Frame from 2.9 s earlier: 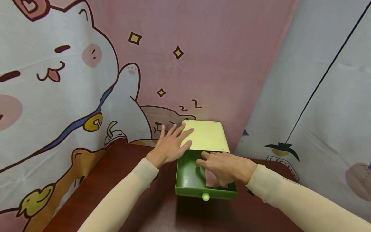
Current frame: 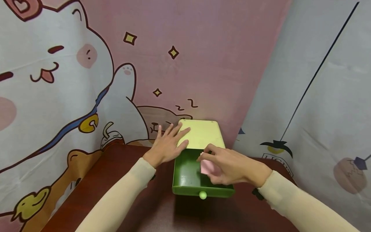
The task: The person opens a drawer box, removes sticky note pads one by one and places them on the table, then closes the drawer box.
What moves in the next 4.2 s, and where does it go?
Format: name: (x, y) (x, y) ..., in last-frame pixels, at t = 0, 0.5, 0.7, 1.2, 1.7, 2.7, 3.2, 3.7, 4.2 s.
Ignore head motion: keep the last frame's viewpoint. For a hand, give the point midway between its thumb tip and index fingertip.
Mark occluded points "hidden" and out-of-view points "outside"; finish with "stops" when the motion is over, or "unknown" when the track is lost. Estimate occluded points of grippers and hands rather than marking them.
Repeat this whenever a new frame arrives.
pink sticky note pad: (210, 168) (215, 165) (217, 164) (225, 162) (233, 161) (240, 162) (245, 162) (253, 164) (259, 167)
right hand: (208, 170) (213, 167) (214, 167) (223, 163) (231, 161) (239, 161) (243, 161) (253, 163) (259, 166)

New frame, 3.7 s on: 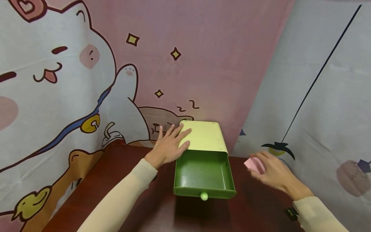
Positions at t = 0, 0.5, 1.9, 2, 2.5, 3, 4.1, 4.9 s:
pink sticky note pad: (254, 166) (260, 168) (261, 178) (261, 179) (260, 181) (259, 181) (259, 183) (268, 187)
right hand: (254, 165) (260, 168) (265, 177) (265, 178) (266, 182) (265, 181) (266, 182) (265, 177)

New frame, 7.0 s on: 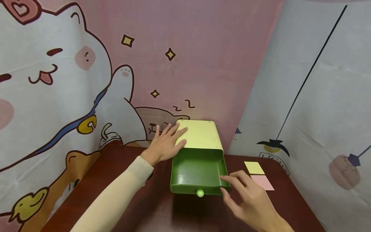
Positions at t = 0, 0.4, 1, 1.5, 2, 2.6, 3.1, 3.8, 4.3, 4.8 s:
green plastic drawer with round knob: (199, 171) (199, 171) (200, 171) (200, 171) (200, 170) (201, 168) (200, 166) (199, 162) (199, 160) (198, 157)
right hand: (226, 185) (214, 195) (205, 198) (203, 196) (203, 194) (205, 189) (205, 183) (204, 174) (204, 170) (203, 166)

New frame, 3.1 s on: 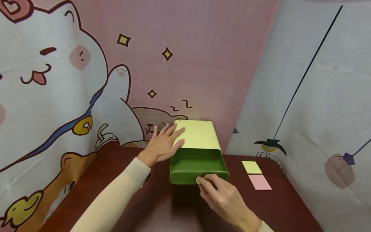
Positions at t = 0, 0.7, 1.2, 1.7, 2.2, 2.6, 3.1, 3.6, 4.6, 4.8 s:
green plastic drawer with round knob: (198, 167) (197, 163) (197, 160) (196, 158) (196, 156) stops
right hand: (203, 183) (202, 175) (202, 170) (201, 167) (200, 162) (200, 160) (199, 160) (202, 162) (197, 171) (197, 171)

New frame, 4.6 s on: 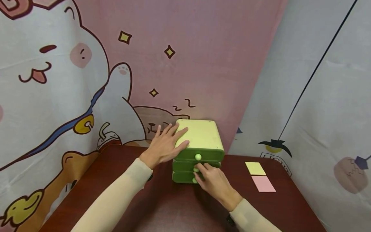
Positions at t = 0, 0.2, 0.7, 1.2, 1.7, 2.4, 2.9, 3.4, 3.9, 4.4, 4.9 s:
green plastic drawer with round knob: (195, 168) (196, 167) (195, 167) (195, 168) (195, 170) (194, 173) (195, 177) (195, 179) (196, 182) (197, 184) (196, 187)
right hand: (199, 173) (199, 173) (199, 173) (199, 174) (199, 178) (199, 184) (199, 189) (199, 194) (199, 200) (199, 205) (200, 208)

